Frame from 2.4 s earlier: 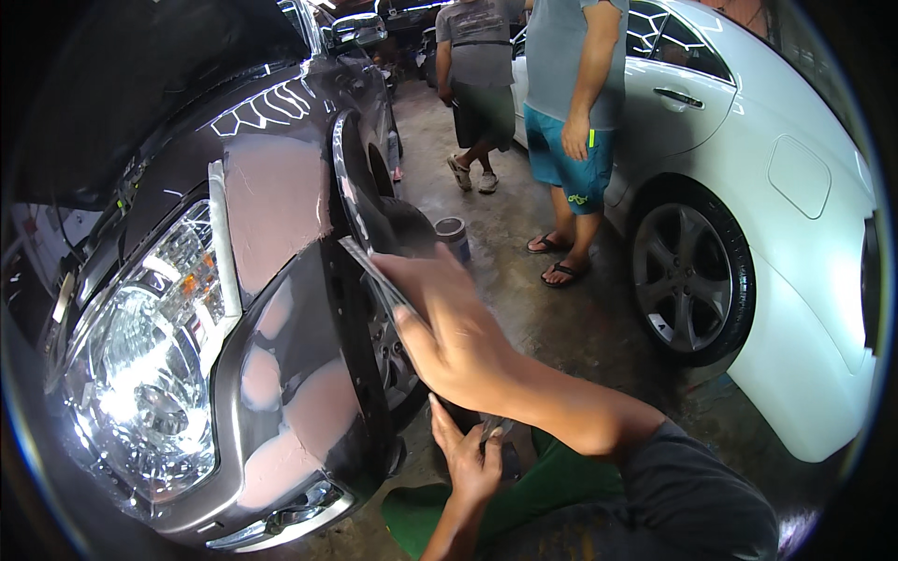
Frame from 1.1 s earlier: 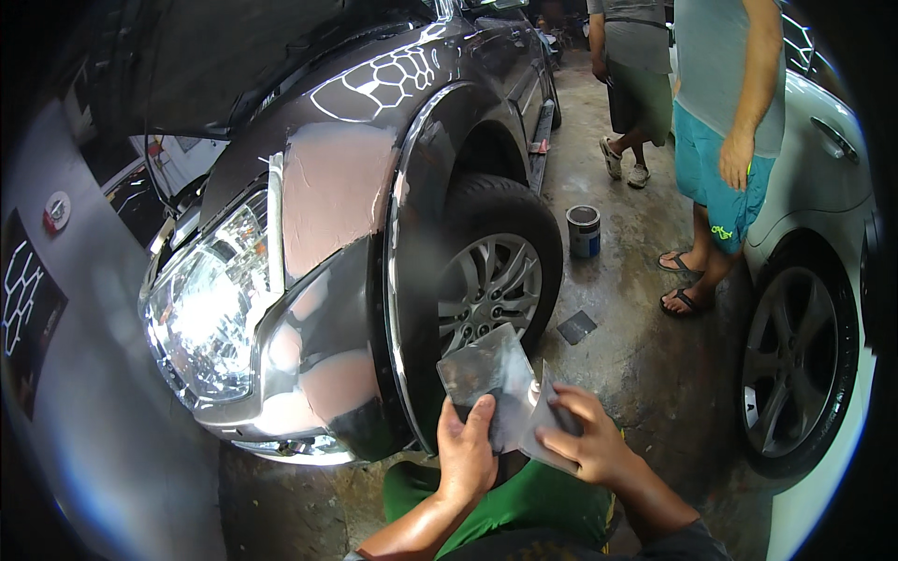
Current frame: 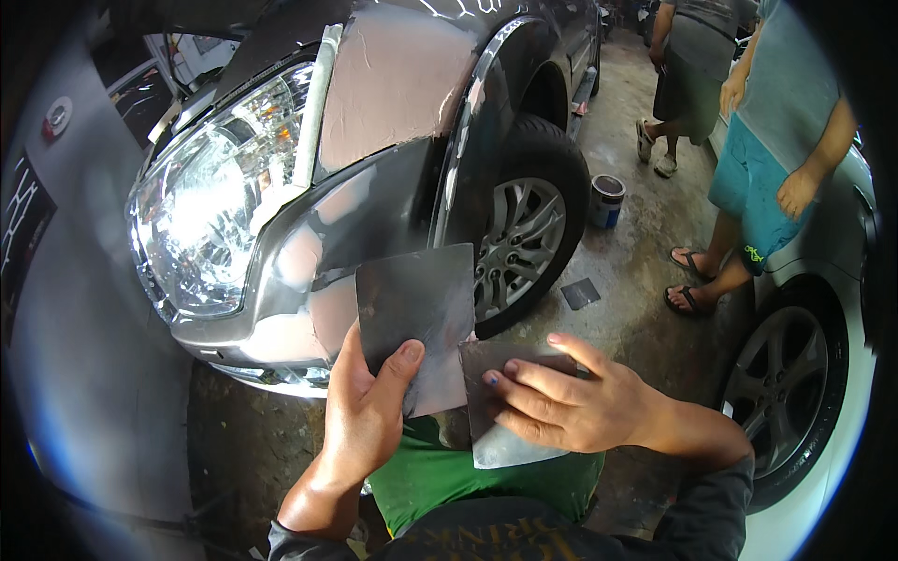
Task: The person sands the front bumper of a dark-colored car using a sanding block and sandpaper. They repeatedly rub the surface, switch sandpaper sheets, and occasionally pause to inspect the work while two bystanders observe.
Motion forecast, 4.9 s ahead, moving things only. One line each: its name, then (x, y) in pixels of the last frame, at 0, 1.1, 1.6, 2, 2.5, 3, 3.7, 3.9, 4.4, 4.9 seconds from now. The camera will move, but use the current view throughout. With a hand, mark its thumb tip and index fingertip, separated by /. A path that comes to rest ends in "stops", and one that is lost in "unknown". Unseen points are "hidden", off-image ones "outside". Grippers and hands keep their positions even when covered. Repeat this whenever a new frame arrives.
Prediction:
large light-gray metal spreader: (516, 407) (705, 470) (558, 300) (367, 141) (372, 138) (607, 310) (375, 136) (372, 128) (372, 141) (362, 174)
small dark metal spreader with pink filler: (415, 323) (638, 338) (533, 401) (481, 425) (474, 436) (446, 482) (462, 442) (474, 448) (475, 450) (470, 443)
loose dark fender flare: (467, 133) (467, 133) (476, 191) (484, 180) (486, 172) (491, 163) (492, 181) (491, 182) (493, 181) (480, 177)
left hand: (410, 339)/(403, 301) (634, 329)/(604, 333) (449, 449)/(443, 376) (457, 445)/(456, 380) (456, 444)/(447, 445) (427, 482)/(439, 471) (449, 443)/(441, 431) (449, 448)/(439, 440) (446, 448)/(434, 440) (437, 447)/(450, 393)
right hand: (530, 422)/(508, 407) (709, 503)/(708, 448) (581, 361)/(607, 242) (384, 187)/(417, 115) (382, 180)/(413, 116) (553, 310)/(618, 285) (372, 181)/(416, 118) (374, 170)/(415, 116) (380, 179)/(417, 135) (365, 219)/(406, 164)

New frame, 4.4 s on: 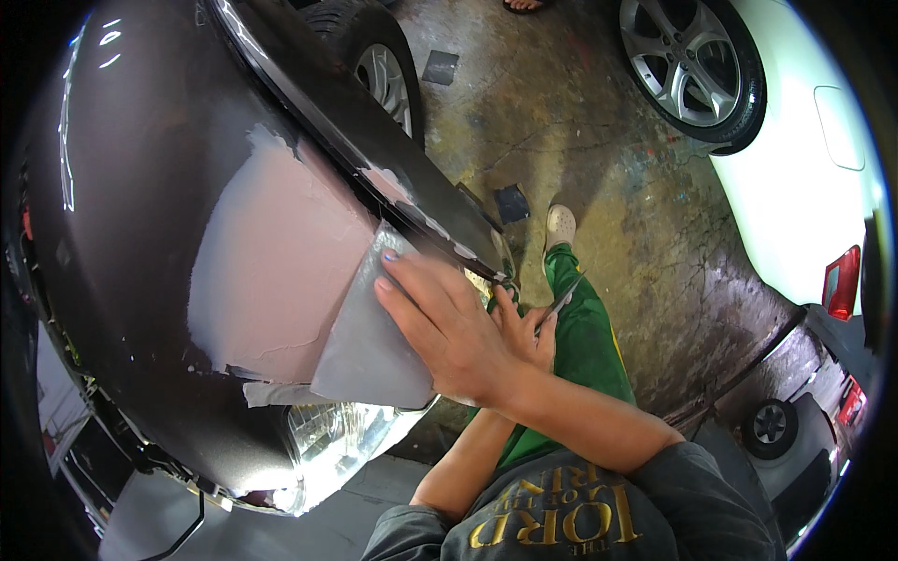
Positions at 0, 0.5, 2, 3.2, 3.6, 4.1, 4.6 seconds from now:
large light-gray metal spreader: (369, 330) (420, 355) (596, 334) (472, 262) (447, 239) (474, 301) (448, 257)
small dark metal spreader with pink filler: (560, 302) (555, 303) (522, 289) (582, 238) (585, 253) stops
loose dark fender flare: (382, 160) (368, 170) (305, 196) (389, 127) (390, 115) (379, 123) (384, 128)
left hand: (551, 319)/(536, 317) (545, 322)/(517, 293) (518, 319)/(462, 308) (585, 270)/(510, 245) (587, 273)/(565, 260) (575, 277)/(492, 242) (575, 277)/(491, 244)
right hand: (411, 331)/(382, 285) (457, 358)/(427, 316) (639, 369)/(601, 327) (478, 306)/(465, 263) (466, 273)/(467, 240) (493, 326)/(474, 300) (463, 293)/(448, 261)

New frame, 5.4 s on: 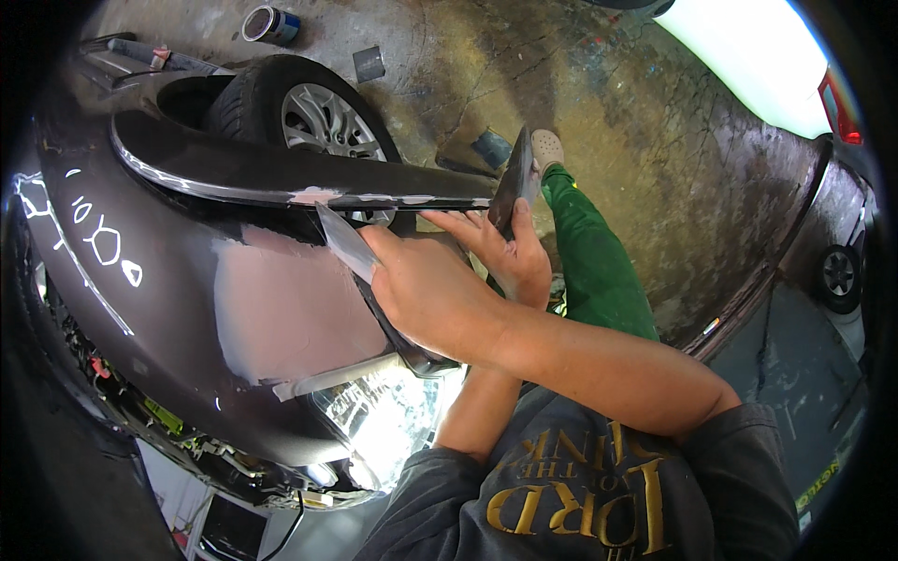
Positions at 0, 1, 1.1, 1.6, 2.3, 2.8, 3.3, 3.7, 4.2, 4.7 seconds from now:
large light-gray metal spreader: (351, 245) (380, 276) (366, 262) (338, 252) (364, 258) (416, 317) (614, 250) (636, 160) (651, 151) (657, 138)
small dark metal spreader with pink filler: (514, 181) (495, 198) (500, 194) (509, 189) (512, 190) (501, 191) (485, 207) (465, 221) (453, 232) (472, 235)
loose dark fender flare: (299, 175) (291, 195) (293, 187) (299, 187) (303, 184) (296, 189) (296, 193) (280, 220) (284, 217) (277, 223)
left hand: (515, 204)/(426, 211) (499, 220)/(414, 222) (501, 218)/(416, 220) (511, 211)/(424, 216) (518, 209)/(427, 215) (509, 210)/(420, 217) (492, 230)/(460, 206) (474, 239)/(401, 252) (461, 245)/(413, 245) (464, 259)/(395, 261)
right hand: (380, 277)/(375, 250) (417, 317)/(401, 272) (403, 308)/(384, 266) (369, 287)/(359, 248) (393, 281)/(392, 256) (442, 341)/(436, 308) (650, 271)/(634, 226) (662, 152)/(647, 141) (659, 148)/(658, 135) (668, 136)/(659, 119)

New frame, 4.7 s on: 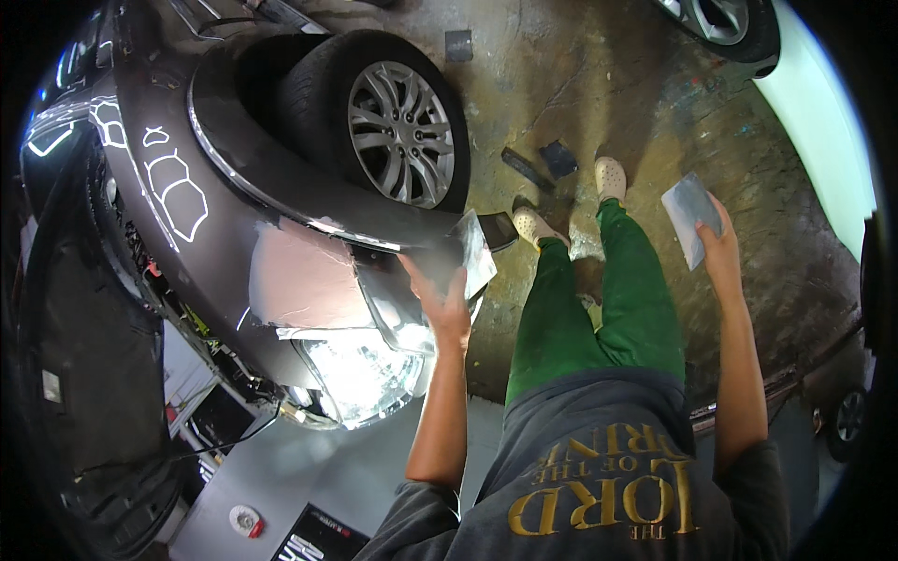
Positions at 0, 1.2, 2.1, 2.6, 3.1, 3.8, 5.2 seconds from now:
large light-gray metal spreader: (692, 219) (386, 273) (379, 262) (370, 255) (362, 246) (360, 245) (686, 394)
small dark metal spreader with pink filler: (473, 254) (491, 247) (493, 246) (493, 243) (493, 245) (494, 244) (490, 271)
loose dark fender flare: (316, 203) (334, 175) stops
left hand: (457, 272)/(403, 256) (493, 263)/(427, 245) (492, 261)/(421, 247) (494, 261)/(424, 246) (491, 261)/(422, 248) (489, 262)/(453, 243) (484, 288)/(467, 260)
right hand: (702, 222)/(703, 199) (392, 301)/(379, 268) (388, 291)/(368, 260) (385, 282)/(365, 256) (381, 273)/(363, 247) (377, 273)/(359, 246) (691, 379)/(697, 367)

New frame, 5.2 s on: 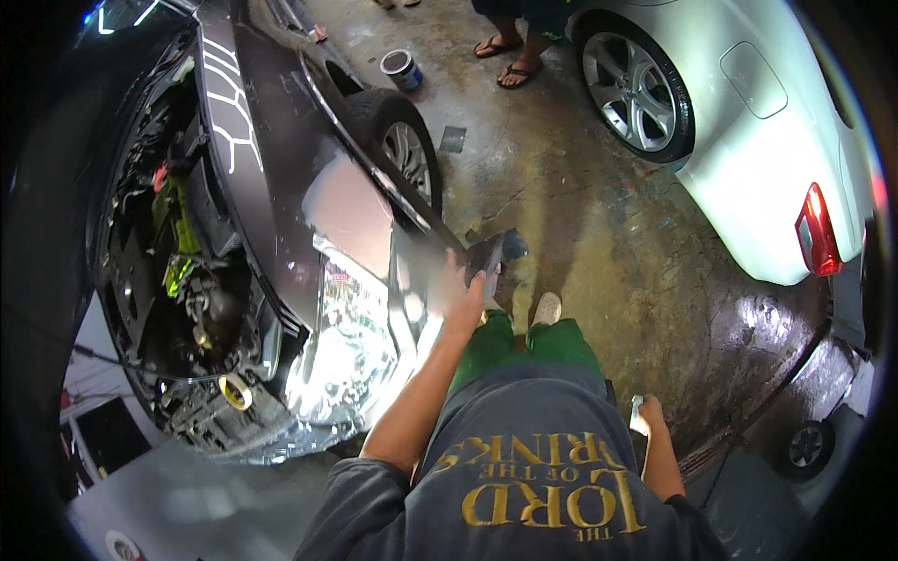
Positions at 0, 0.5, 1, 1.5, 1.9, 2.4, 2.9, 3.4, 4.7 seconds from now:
large light-gray metal spreader: (638, 417) (622, 297) (578, 302) (447, 282) (351, 325) (272, 335) (289, 340) (297, 341) (447, 294)
small dark metal spreader with pink filler: (484, 262) (476, 340) (326, 378) (316, 371) (345, 395) (282, 406) (292, 409) (298, 412) (402, 353)
left hand: (480, 273)/(464, 257) (478, 356)/(475, 345) (313, 392)/(306, 367) (303, 379)/(307, 346) (333, 410)/(335, 376) (281, 424)/(268, 395) (280, 424)/(278, 390) (287, 424)/(285, 391) (390, 365)/(390, 332)
right hand: (641, 400)/(643, 392) (639, 308)/(636, 295) (586, 312)/(574, 307) (455, 297)/(449, 291) (357, 357)/(355, 363) (395, 229)/(399, 231) (389, 230)/(396, 231) (393, 231)/(398, 232) (483, 337)/(475, 340)

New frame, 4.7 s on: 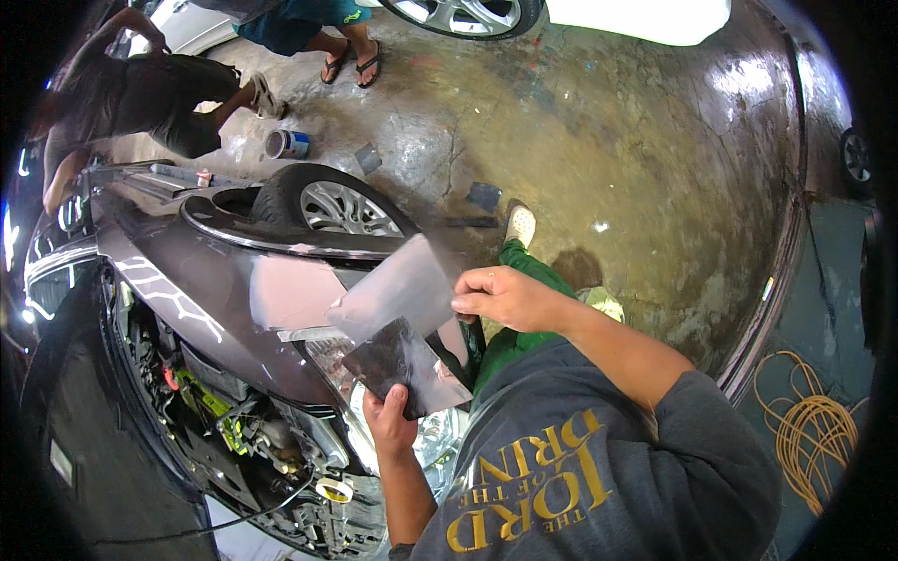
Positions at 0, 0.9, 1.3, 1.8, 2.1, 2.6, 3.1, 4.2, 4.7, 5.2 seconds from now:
large light-gray metal spreader: (397, 292) (446, 315) (385, 319) (376, 331) (363, 332) (352, 317) (369, 316) (363, 249) stops
small dark metal spreader with pink filler: (406, 367) (446, 389) (354, 440) (348, 434) (345, 440) (346, 441) (351, 437) stops
left hand: (399, 386)/(385, 357) (434, 402)/(434, 374) (347, 446)/(343, 411) (342, 444)/(340, 414) (333, 447)/(338, 415) (334, 449)/(339, 419) (343, 445)/(347, 420) (350, 441)/(358, 418) stops
right hand: (457, 304)/(459, 311) (469, 327)/(453, 329) (407, 341)/(389, 309) (406, 358)/(379, 320) (397, 358)/(372, 317) (384, 348)/(362, 306) (373, 332)/(361, 302) (353, 277)/(355, 267) (360, 282)/(359, 298) (356, 271)/(351, 285)

